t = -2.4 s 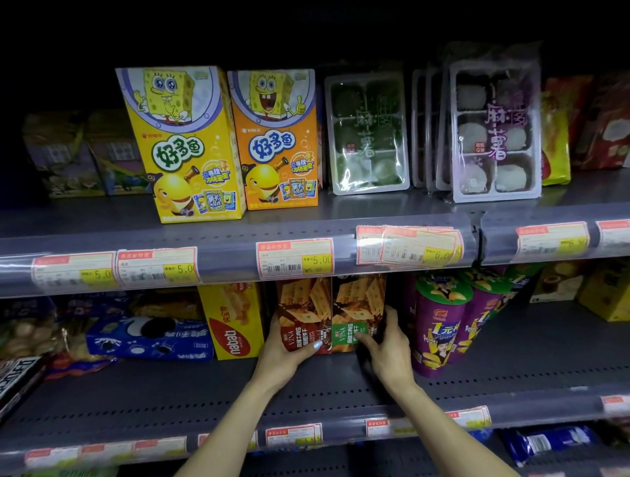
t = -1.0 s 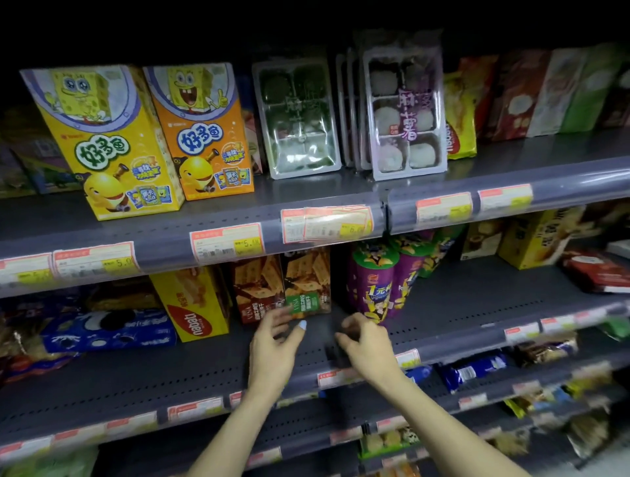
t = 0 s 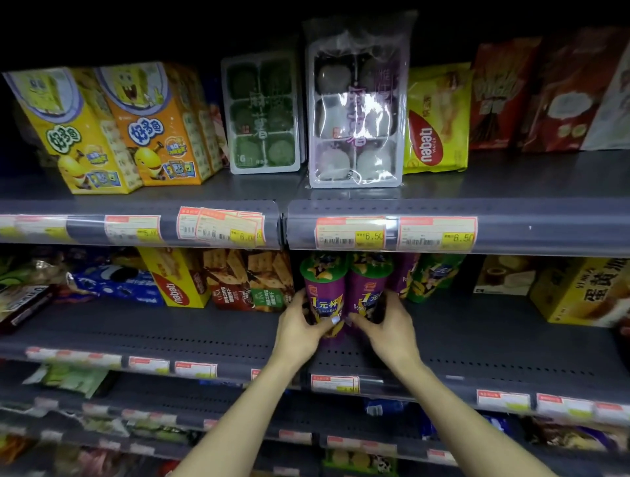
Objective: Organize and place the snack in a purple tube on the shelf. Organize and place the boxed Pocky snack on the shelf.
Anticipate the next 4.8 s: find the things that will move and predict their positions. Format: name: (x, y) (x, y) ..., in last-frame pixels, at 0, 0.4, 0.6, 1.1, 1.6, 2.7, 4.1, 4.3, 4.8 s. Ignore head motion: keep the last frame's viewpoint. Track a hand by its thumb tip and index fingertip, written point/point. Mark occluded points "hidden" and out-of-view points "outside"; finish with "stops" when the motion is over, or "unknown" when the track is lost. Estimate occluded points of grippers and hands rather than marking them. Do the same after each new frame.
left hand: (341, 315)/(316, 288) (336, 314)/(313, 286) (339, 313)/(314, 285) (338, 316)/(315, 287) (322, 320)/(296, 296) outside/(623, 328) outside outside outside
right hand: (349, 313)/(372, 291) (356, 311)/(376, 288) (359, 316)/(380, 293) (357, 318)/(380, 291) (379, 332)/(404, 305) outside outside outside outside

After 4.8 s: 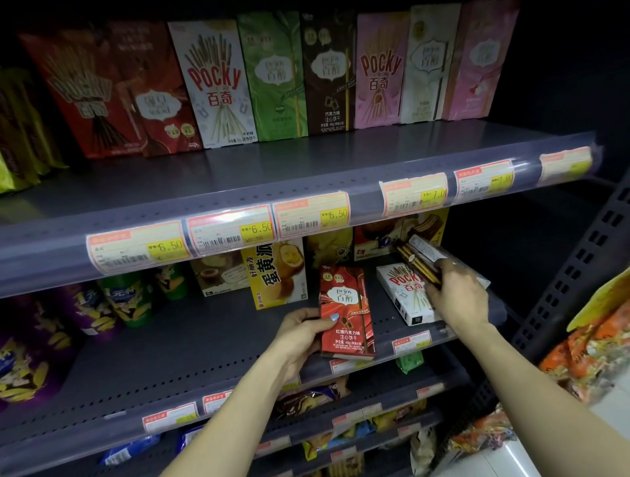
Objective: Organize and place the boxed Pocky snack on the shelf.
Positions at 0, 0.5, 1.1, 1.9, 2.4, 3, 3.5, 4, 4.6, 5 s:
red Pejoy box: (345, 311) (349, 317) (324, 323) (307, 335) (275, 352) (202, 405) (53, 316) (59, 61) (135, 99) (148, 98)
white Pocky box: (408, 292) (408, 290) (374, 310) (367, 325) (344, 330) (329, 353) (296, 256) (232, 75) (230, 95) (226, 93)
left hand: (339, 318)/(334, 315) (341, 324)/(335, 319) (319, 327)/(314, 326) (303, 336)/(299, 334) (272, 358)/(270, 345) (216, 409)/(212, 359) (85, 356)/(140, 267) (66, 120)/(80, 96) (137, 138)/(118, 111) (151, 128)/(133, 107)
right hand: (428, 286)/(440, 268) (397, 306)/(448, 296) (356, 339)/(404, 315) (377, 336)/(384, 333) (360, 371)/(356, 334) (342, 420)/(324, 346) (322, 331)/(294, 255) (259, 149)/(240, 98) (242, 131)/(238, 98) (238, 114)/(237, 89)

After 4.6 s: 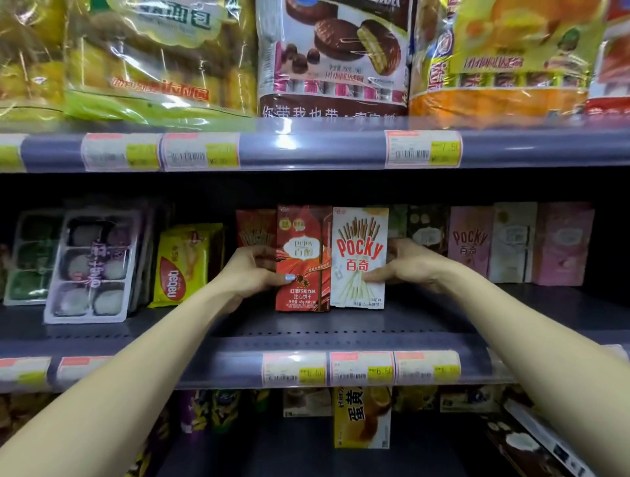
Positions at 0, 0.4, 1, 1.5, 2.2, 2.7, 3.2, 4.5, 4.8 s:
white Pocky box: (358, 258) (351, 252) (344, 249) stops
white Pocky box: (546, 438) (546, 438) (546, 438) (546, 438) (546, 438) (546, 438) (546, 438) (553, 437) (504, 447)
left hand: (293, 281)/(283, 260) (297, 271)/(286, 254) (296, 262)/(279, 244) (294, 260)/(282, 250) (290, 273)/(277, 259) (378, 300)/(375, 287) outside/(525, 451) (541, 456)/(516, 450) (503, 451)/(494, 456)
right hand: (364, 283)/(362, 258) (357, 267)/(358, 249) (349, 261)/(362, 239) (349, 254)/(361, 240) (355, 259)/(366, 247) (414, 304)/(424, 292) (575, 450)/(589, 442) (555, 469)/(570, 453) outside/(523, 453)

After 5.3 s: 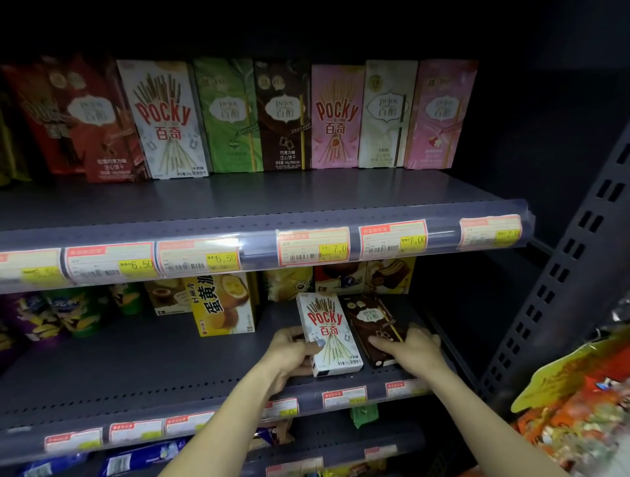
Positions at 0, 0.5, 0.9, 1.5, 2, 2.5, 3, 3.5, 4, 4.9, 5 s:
white Pocky box: (329, 333) (323, 340) (312, 336) (286, 349) (261, 398) (248, 343) (210, 176) (182, 127) (164, 132) (167, 129) (169, 129)
dark brown Pejoy box: (374, 329) (362, 332) (356, 326) (347, 337) (357, 371) (365, 314) (325, 162) (296, 130) (292, 128) (283, 120) (284, 120)
left hand: (325, 344)/(319, 334) (318, 350)/(313, 345) (300, 349)/(303, 341) (269, 378)/(271, 351) (233, 442)/(238, 383) (208, 401)/(218, 324) (179, 224)/(182, 171) (160, 162)/(155, 130) (151, 161)/(141, 137) (166, 145)/(149, 128) (166, 145)/(140, 125)
right hand: (368, 336)/(403, 326) (358, 352)/(379, 334) (363, 340)/(373, 325) (358, 370)/(355, 336) (377, 444)/(362, 371) (390, 398)/(372, 305) (344, 191)/(339, 160) (313, 149)/(321, 133) (304, 146)/(323, 127) (284, 128)/(305, 125) (281, 127)/(303, 119)

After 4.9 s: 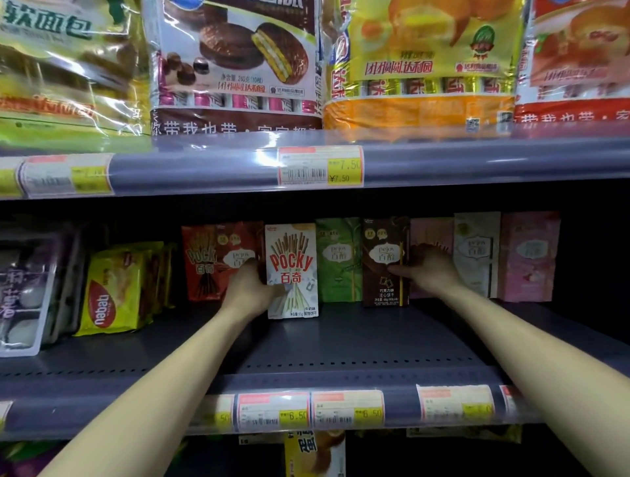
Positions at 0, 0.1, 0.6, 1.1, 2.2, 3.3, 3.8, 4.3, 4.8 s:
left hand: (291, 285)/(277, 270) (290, 285)/(270, 268) (291, 284)/(274, 266) (289, 284)/(271, 268) (273, 277)/(263, 268) (262, 267)/(212, 243) (242, 275)/(217, 242) (233, 283)/(210, 267) (207, 330)/(213, 316)
right hand: (385, 268)/(400, 263) (382, 267)/(398, 257) (382, 266)/(403, 254) (376, 254)/(404, 246) (307, 275)/(308, 272) (304, 276)/(307, 270) (305, 274)/(307, 268) (303, 279)/(316, 282) (262, 313)/(269, 312)

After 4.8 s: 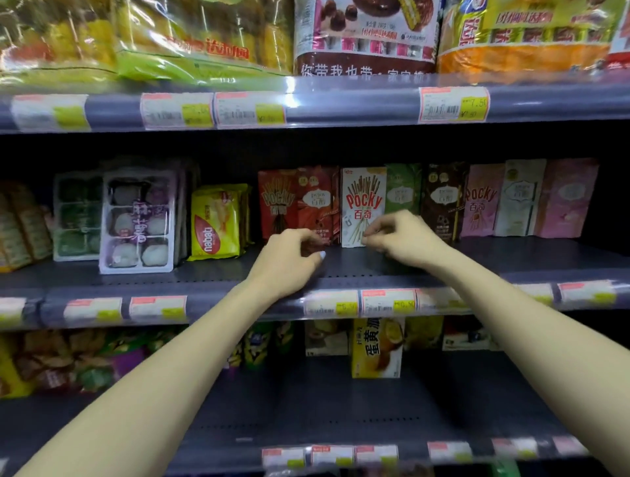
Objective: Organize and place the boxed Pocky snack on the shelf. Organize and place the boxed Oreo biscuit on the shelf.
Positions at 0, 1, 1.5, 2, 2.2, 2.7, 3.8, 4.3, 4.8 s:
left hand: (322, 248)/(321, 239) outside outside outside outside outside outside outside outside
right hand: (362, 237)/(365, 238) (163, 476)/(165, 458) outside outside outside outside outside outside outside

